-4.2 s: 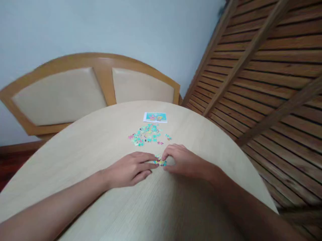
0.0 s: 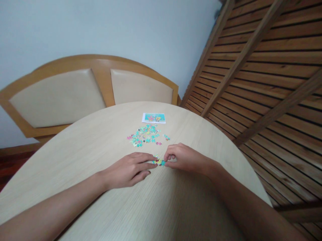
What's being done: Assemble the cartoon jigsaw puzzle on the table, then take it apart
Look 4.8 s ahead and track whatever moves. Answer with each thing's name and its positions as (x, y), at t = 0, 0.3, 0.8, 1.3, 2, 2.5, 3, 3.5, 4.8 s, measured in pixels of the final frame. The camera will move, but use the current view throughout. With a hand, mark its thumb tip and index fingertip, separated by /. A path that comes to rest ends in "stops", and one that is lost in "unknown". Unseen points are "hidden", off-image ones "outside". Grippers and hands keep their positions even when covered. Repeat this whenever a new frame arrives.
left hand: (148, 173)/(158, 168) (150, 173)/(159, 168) (148, 162)/(153, 150) (149, 162)/(151, 146) (147, 160)/(150, 147) (146, 158)/(149, 147) (148, 162)/(154, 151) (150, 173)/(160, 165) (150, 172)/(160, 164)
right hand: (166, 164)/(165, 163) (165, 165)/(161, 166) (164, 167)/(161, 167) (159, 161)/(159, 160) (157, 143)/(157, 140) (153, 142)/(154, 139) (154, 150)/(149, 148) (168, 160)/(167, 154) (163, 154)/(162, 152)

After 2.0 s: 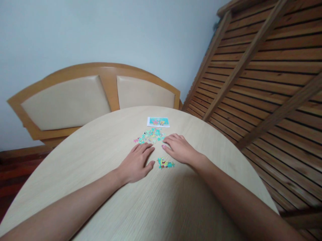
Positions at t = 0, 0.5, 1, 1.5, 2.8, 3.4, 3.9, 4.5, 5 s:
yellow puzzle piece: hidden hidden hidden (172, 159) (167, 156) (165, 158) (164, 157) hidden hidden
left hand: (154, 162)/(156, 150) (152, 160)/(154, 150) (155, 163)/(161, 153) (158, 174)/(166, 167) (157, 173)/(166, 166) (157, 173)/(166, 166) (157, 173)/(166, 166) (152, 160)/(154, 148) (150, 159)/(155, 158)
right hand: (162, 146)/(162, 143) (158, 145)/(159, 142) (160, 153)/(155, 151) (174, 162)/(173, 157) (168, 157)/(167, 154) (167, 156)/(165, 157) (166, 157)/(165, 159) (165, 167)/(162, 162) (166, 164)/(163, 159)

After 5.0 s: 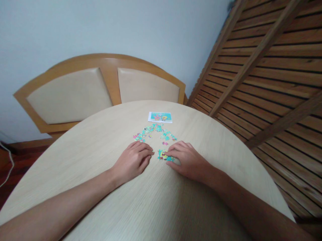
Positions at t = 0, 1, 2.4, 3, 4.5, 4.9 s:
partly assembled SpongeBob puzzle section: (164, 156) (159, 152) (160, 152) (160, 152) stops
puzzle piece with black shoe: hidden (152, 155) (162, 161) stops
left hand: (150, 156)/(154, 155) (150, 154)/(155, 154) (153, 161)/(162, 156) (153, 162)/(163, 156) (150, 152)/(152, 143) (150, 153)/(152, 142)

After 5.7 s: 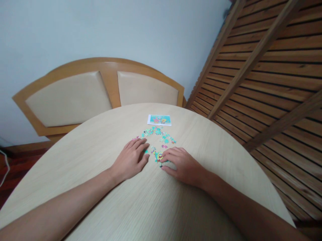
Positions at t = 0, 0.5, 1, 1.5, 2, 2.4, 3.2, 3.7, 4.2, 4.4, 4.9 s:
left hand: (149, 155)/(150, 146) (138, 146)/(139, 139) (142, 148)/(145, 143) (141, 148)/(142, 146) (151, 162)/(157, 159) (153, 164)/(160, 158) (151, 159)/(154, 151) (152, 161)/(156, 150) (151, 157)/(154, 150) stops
right hand: (162, 168)/(160, 163) (163, 168)/(161, 164) (164, 169)/(161, 165) (179, 148)/(176, 141) (175, 147)/(172, 143) (169, 150)/(166, 143) (154, 148)/(151, 140) (158, 137)/(157, 130) (156, 139)/(156, 137) (153, 136)/(149, 130) (155, 144)/(148, 141)

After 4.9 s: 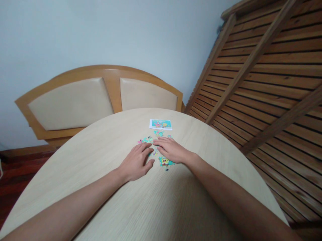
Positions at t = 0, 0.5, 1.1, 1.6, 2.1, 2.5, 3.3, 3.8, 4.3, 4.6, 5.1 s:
puzzle piece with black shoe: hidden hidden hidden hidden hidden (148, 141) (160, 166) (160, 168) stops
left hand: (153, 160)/(155, 152) (154, 160)/(154, 147) (153, 159)/(153, 147) (148, 144)/(150, 139) (147, 138)/(150, 139) (150, 141)/(151, 142) (160, 166)/(162, 166) (159, 169)/(162, 166) (160, 168)/(161, 168) (159, 170)/(161, 171) (159, 169)/(159, 171)
right hand: (157, 148)/(151, 144) (164, 141)/(160, 136) (171, 139)/(170, 136) (175, 158)/(170, 150) (173, 171)/(164, 162) (172, 169)/(165, 162) (171, 168)/(162, 160) stops

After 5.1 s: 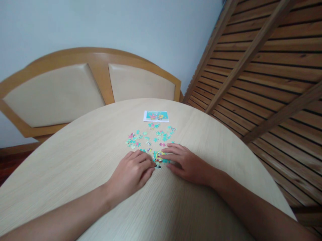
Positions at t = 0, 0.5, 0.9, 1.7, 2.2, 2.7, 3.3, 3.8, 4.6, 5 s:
partly assembled SpongeBob puzzle section: (158, 158) (158, 158) (160, 159) (165, 158) (165, 158) (166, 158) (166, 158) (165, 158) (162, 160) (162, 160)
left hand: (153, 167)/(154, 169) (153, 167)/(155, 169) (156, 172)/(160, 173) (149, 160)/(154, 151) (150, 161)/(157, 154) (151, 162)/(157, 161) (156, 166)/(157, 167) (151, 166)/(162, 163) (157, 169)/(160, 165) (158, 170)/(157, 172)
right hand: (167, 166)/(157, 157) (167, 165)/(157, 158) (168, 165)/(158, 159) (178, 152)/(174, 148) (172, 162)/(165, 154) (171, 165)/(165, 160) (170, 165)/(165, 160) (170, 165)/(164, 161) (167, 168)/(160, 163) (167, 168)/(160, 164)

